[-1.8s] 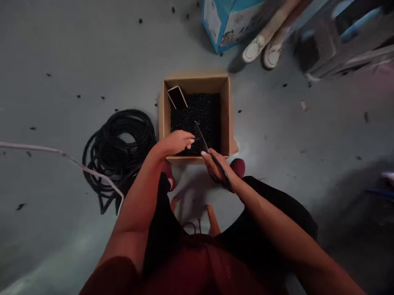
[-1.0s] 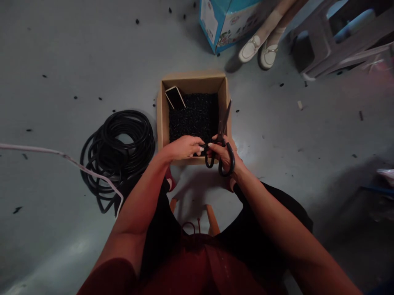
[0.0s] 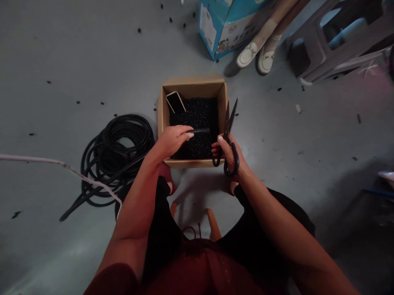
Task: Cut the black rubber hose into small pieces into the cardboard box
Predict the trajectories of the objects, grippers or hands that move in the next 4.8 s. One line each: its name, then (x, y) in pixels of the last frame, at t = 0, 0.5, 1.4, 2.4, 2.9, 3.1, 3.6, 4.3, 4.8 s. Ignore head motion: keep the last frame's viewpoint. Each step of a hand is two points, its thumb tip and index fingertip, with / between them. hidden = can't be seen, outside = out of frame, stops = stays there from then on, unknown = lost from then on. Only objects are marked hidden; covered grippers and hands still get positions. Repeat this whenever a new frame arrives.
large black scissors: (227, 138) (210, 148) (209, 149) hidden hidden hidden (209, 152) (208, 151) (209, 149)
black rubber hose: (197, 131) (195, 125) (196, 128) (193, 135) (191, 139) (191, 140) (191, 128) (195, 127) (197, 130)
left hand: (192, 135)/(195, 136) (187, 129)/(192, 129) (190, 132)/(195, 132) (189, 138)/(190, 144) (187, 142)/(186, 149) (185, 143)/(186, 148) (185, 132)/(188, 134) (189, 131)/(192, 130) (193, 134)/(197, 135)
right hand: (216, 136)/(217, 139) (202, 154)/(202, 151) (201, 155)/(201, 153) unknown

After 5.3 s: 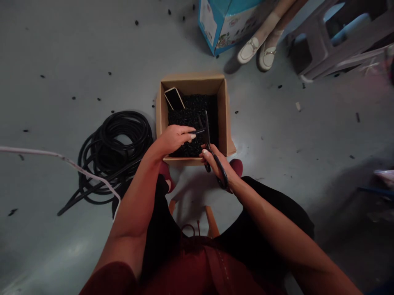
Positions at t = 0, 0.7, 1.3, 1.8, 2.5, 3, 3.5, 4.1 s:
black rubber hose: (197, 132) (196, 134) (192, 138) (191, 138) (192, 126) (195, 127) (196, 129) (197, 134)
left hand: (193, 136)/(197, 136) (193, 138)/(194, 144) (188, 141)/(187, 148) (186, 141)/(189, 144) (187, 130)/(191, 130) (192, 130)/(194, 133) (192, 133)/(195, 136) (194, 137)/(196, 139)
right hand: (201, 150)/(200, 147) (202, 150)/(203, 157) unknown

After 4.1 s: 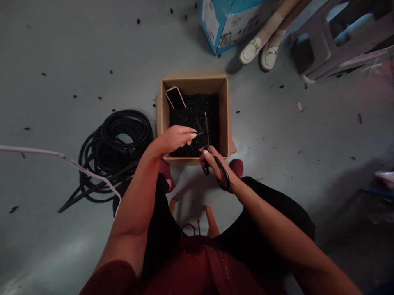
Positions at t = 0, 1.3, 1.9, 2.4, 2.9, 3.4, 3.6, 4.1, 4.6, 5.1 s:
black rubber hose: (198, 134) (190, 138) (193, 124) (199, 123) (198, 125) stops
left hand: (195, 136)/(198, 138) (181, 141)/(182, 144) (183, 127)/(186, 130) (190, 126)/(192, 130) (191, 129)/(191, 135) stops
right hand: (203, 151)/(200, 154) (198, 150)/(205, 159) (209, 145)/(203, 152) (206, 148)/(202, 151) (205, 148)/(202, 150) (203, 149)/(203, 150) stops

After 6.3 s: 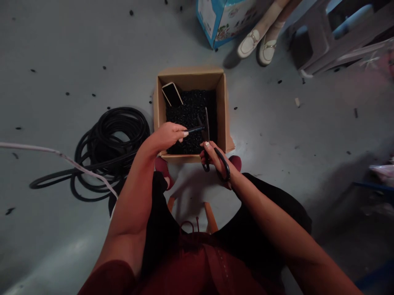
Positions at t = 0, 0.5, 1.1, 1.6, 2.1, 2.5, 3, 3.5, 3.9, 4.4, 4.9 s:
large black scissors: (208, 143) (207, 145) (203, 152) (207, 146) (207, 145) (207, 144) (208, 142) (209, 142) (207, 145) (204, 150) (206, 146)
black rubber hose: (194, 129) (192, 131) (188, 135) (189, 119) (194, 119) (195, 122) (196, 124) (196, 126) (193, 129) (189, 135) (188, 122)
left hand: (187, 135)/(185, 142) (185, 135)/(183, 142) (181, 137)/(182, 141) (182, 124)/(183, 130) (186, 124)/(186, 130) (189, 127)/(190, 132) (190, 129)/(190, 134) (189, 131)/(188, 137) (186, 134)/(185, 141) (182, 138)/(180, 145) (181, 126)/(182, 132)
right hand: (203, 142)/(201, 148) (200, 145)/(203, 154) (195, 152)/(202, 158) (205, 142)/(199, 152) (200, 147)/(199, 149) (200, 147)/(199, 147) (201, 146)/(199, 147) (204, 144)/(202, 150) (199, 146)/(204, 155) (195, 154)/(203, 158) (204, 144)/(199, 151)

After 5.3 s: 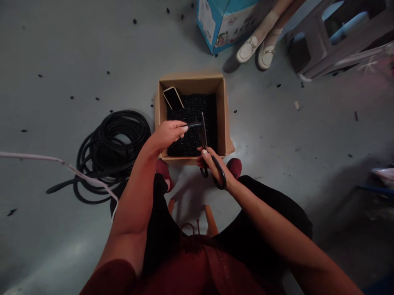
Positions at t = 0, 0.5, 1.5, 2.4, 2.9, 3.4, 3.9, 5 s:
black rubber hose: (193, 125) (196, 127) (197, 128) (197, 133) (192, 136) (191, 127) (194, 128) (198, 131)
left hand: (187, 130)/(187, 135) (191, 132)/(191, 137) (192, 132)/(192, 137) (192, 137)/(191, 143) (188, 139)/(187, 145) (185, 131)/(185, 137) (189, 132)/(189, 138) (193, 136)/(193, 139)
right hand: (201, 150)/(196, 152) (200, 149)/(196, 149) (201, 149)/(198, 148) (202, 148)/(201, 155) (198, 149)/(203, 160) (198, 151)/(198, 156) (196, 153)/(196, 156) (197, 153)/(200, 152)

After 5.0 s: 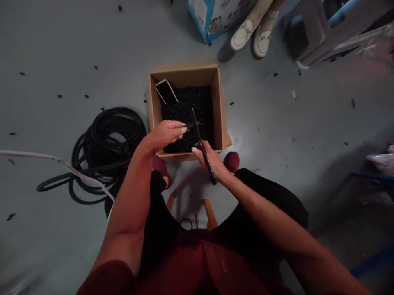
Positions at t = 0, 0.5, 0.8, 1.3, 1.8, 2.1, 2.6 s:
black rubber hose: (191, 125) (188, 127) (187, 129) (183, 122) (188, 124) stops
left hand: (187, 131)/(187, 134) (184, 130)/(181, 139) (182, 133)/(182, 139) (178, 129)/(183, 125) (184, 127)/(185, 127) stops

